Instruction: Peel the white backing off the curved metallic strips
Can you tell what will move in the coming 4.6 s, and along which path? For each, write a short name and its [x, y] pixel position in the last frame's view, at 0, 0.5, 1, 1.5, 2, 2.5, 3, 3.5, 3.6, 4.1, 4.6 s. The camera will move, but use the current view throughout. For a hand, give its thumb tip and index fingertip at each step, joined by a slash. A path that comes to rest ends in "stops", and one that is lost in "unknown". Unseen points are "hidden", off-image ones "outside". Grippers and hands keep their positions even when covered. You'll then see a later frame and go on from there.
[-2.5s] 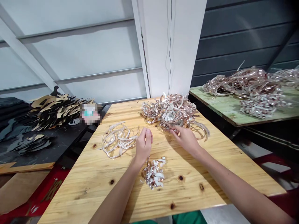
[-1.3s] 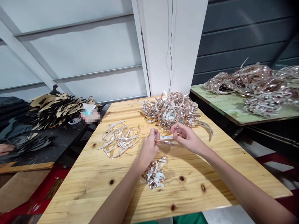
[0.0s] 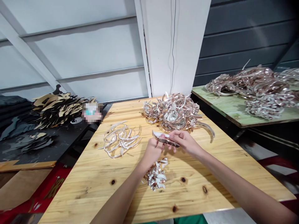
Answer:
curved metallic strip: [164, 139] [164, 138] [162, 140] [162, 144] [165, 146] [166, 148] [166, 148] [166, 141] [166, 136] [165, 138] [169, 142]
left hand: [165, 135]/[163, 149] [165, 138]/[164, 149] [163, 136]/[166, 144] [165, 135]/[167, 143] [164, 136]/[169, 137] [165, 140]/[171, 136] [165, 140]/[170, 140] [163, 136]/[163, 145] [163, 136]/[163, 145] [168, 139]/[168, 148] [169, 139]/[168, 149]
right hand: [168, 137]/[168, 139] [168, 135]/[168, 141] [167, 136]/[167, 139] [168, 135]/[167, 137] [167, 134]/[169, 134] [168, 134]/[170, 137] [169, 137]/[172, 140] [167, 139]/[170, 143] [167, 140]/[170, 143] [167, 142]/[170, 146] [172, 141]/[173, 146]

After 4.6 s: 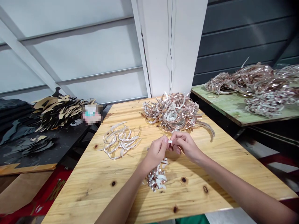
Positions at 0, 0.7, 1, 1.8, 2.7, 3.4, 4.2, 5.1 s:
curved metallic strip: [168, 142] [169, 142] [168, 143] [171, 144] [173, 140] [163, 141] [161, 143] [159, 138]
white backing strip: hidden [176, 141] [175, 142] [179, 138] [189, 131] [175, 140] [174, 137] [174, 134]
left hand: [168, 139]/[168, 149] [164, 137]/[167, 149] [172, 142]/[171, 153] [168, 138]/[165, 149] [170, 138]/[173, 144] [163, 135]/[164, 143] [165, 136]/[168, 147] [160, 134]/[166, 137]
right hand: [171, 141]/[172, 146] [179, 139]/[181, 143] [177, 142]/[179, 145] [185, 135]/[189, 139] [199, 127]/[202, 131] [167, 140]/[169, 146] [171, 137]/[177, 143] [170, 133]/[174, 141]

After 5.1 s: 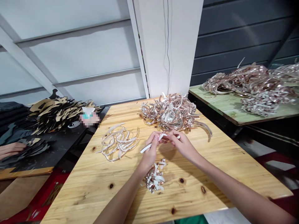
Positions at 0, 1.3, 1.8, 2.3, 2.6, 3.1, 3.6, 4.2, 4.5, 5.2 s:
curved metallic strip: [157, 139] [157, 140] [157, 139] [157, 140] [156, 141] [157, 141] [156, 141] [150, 136] [150, 138] [123, 126]
white backing strip: [171, 135] [171, 137] [175, 134] [180, 129] [183, 128] [186, 127] [191, 124] [170, 132] [176, 130] [163, 154]
right hand: [167, 134]/[172, 141] [171, 132]/[176, 140] [177, 129]/[184, 134] [183, 126]/[190, 131] [186, 125]/[193, 130] [191, 124]/[197, 127] [196, 120]/[199, 125] [168, 137]/[168, 134] [169, 134]/[171, 132] [161, 147]/[158, 164]

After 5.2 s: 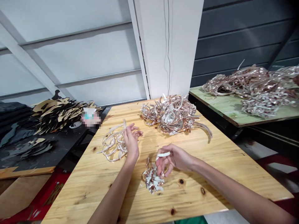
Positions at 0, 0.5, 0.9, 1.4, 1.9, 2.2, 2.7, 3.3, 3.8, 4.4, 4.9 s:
curved metallic strip: [124, 126] [118, 129] stops
white backing strip: [163, 155] [163, 172] [165, 178] [165, 178] [165, 178] [165, 178] hidden hidden hidden hidden hidden
curved metallic strip with white backing: hidden hidden hidden hidden [189, 129] [187, 127] [174, 135] [168, 136] [171, 134] [162, 146] [162, 149]
left hand: [129, 127]/[134, 126] [141, 128]/[147, 131] [145, 129]/[150, 133] [149, 131]/[153, 135] [153, 133]/[157, 138] [155, 135]/[159, 140] [170, 146]/[166, 141] [156, 136]/[157, 141] [150, 134]/[160, 133] [161, 136]/[169, 136] [160, 140]/[166, 137]
right hand: [161, 148]/[158, 164] [153, 161]/[157, 173] [155, 175]/[153, 159] [192, 123]/[191, 121] [185, 131]/[190, 132] [188, 128]/[189, 128] [181, 136]/[182, 134] [174, 129]/[169, 134] [175, 130]/[171, 133] [166, 143]/[159, 142] [166, 140]/[161, 141]

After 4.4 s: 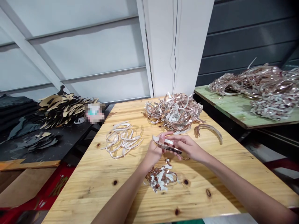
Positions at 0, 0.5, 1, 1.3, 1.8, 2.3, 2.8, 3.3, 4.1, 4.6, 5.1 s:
left hand: [166, 134]/[173, 135] [165, 139]/[171, 136] [167, 139]/[171, 148] [167, 137]/[171, 145] [166, 137]/[172, 140] [166, 138]/[172, 139] [170, 141]/[175, 140] [164, 136]/[166, 146] [171, 142]/[169, 152] [167, 139]/[167, 146] [163, 134]/[166, 142]
right hand: [171, 142]/[163, 141] [172, 139]/[166, 140] [173, 138]/[170, 137] [172, 137]/[172, 134] [172, 138]/[174, 138] [171, 137]/[171, 140] [175, 139]/[176, 141] [172, 140]/[170, 145] [169, 145]/[170, 153] [169, 145]/[173, 152] [177, 141]/[176, 147]

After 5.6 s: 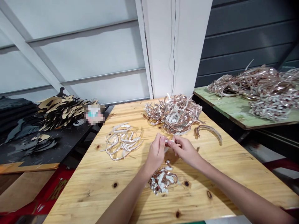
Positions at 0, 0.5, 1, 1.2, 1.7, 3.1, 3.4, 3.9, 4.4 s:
curved metallic strip with white backing: [167, 143] [169, 144] [172, 142] [173, 142] [177, 140] [169, 137] [169, 137] [166, 143] [162, 147]
left hand: [164, 137]/[166, 143] [170, 140]/[171, 149] [170, 139]/[173, 147] [169, 138]/[172, 145] [170, 137]/[175, 146] [158, 133]/[162, 137] [160, 134]/[162, 142] [165, 139]/[167, 144] [170, 140]/[170, 149]
right hand: [170, 140]/[174, 148] [172, 143]/[175, 150] [176, 137]/[180, 144] [178, 135]/[183, 141] [187, 128]/[194, 133] [173, 135]/[176, 142] [174, 136]/[176, 143] [173, 138]/[175, 145] [171, 142]/[173, 148]

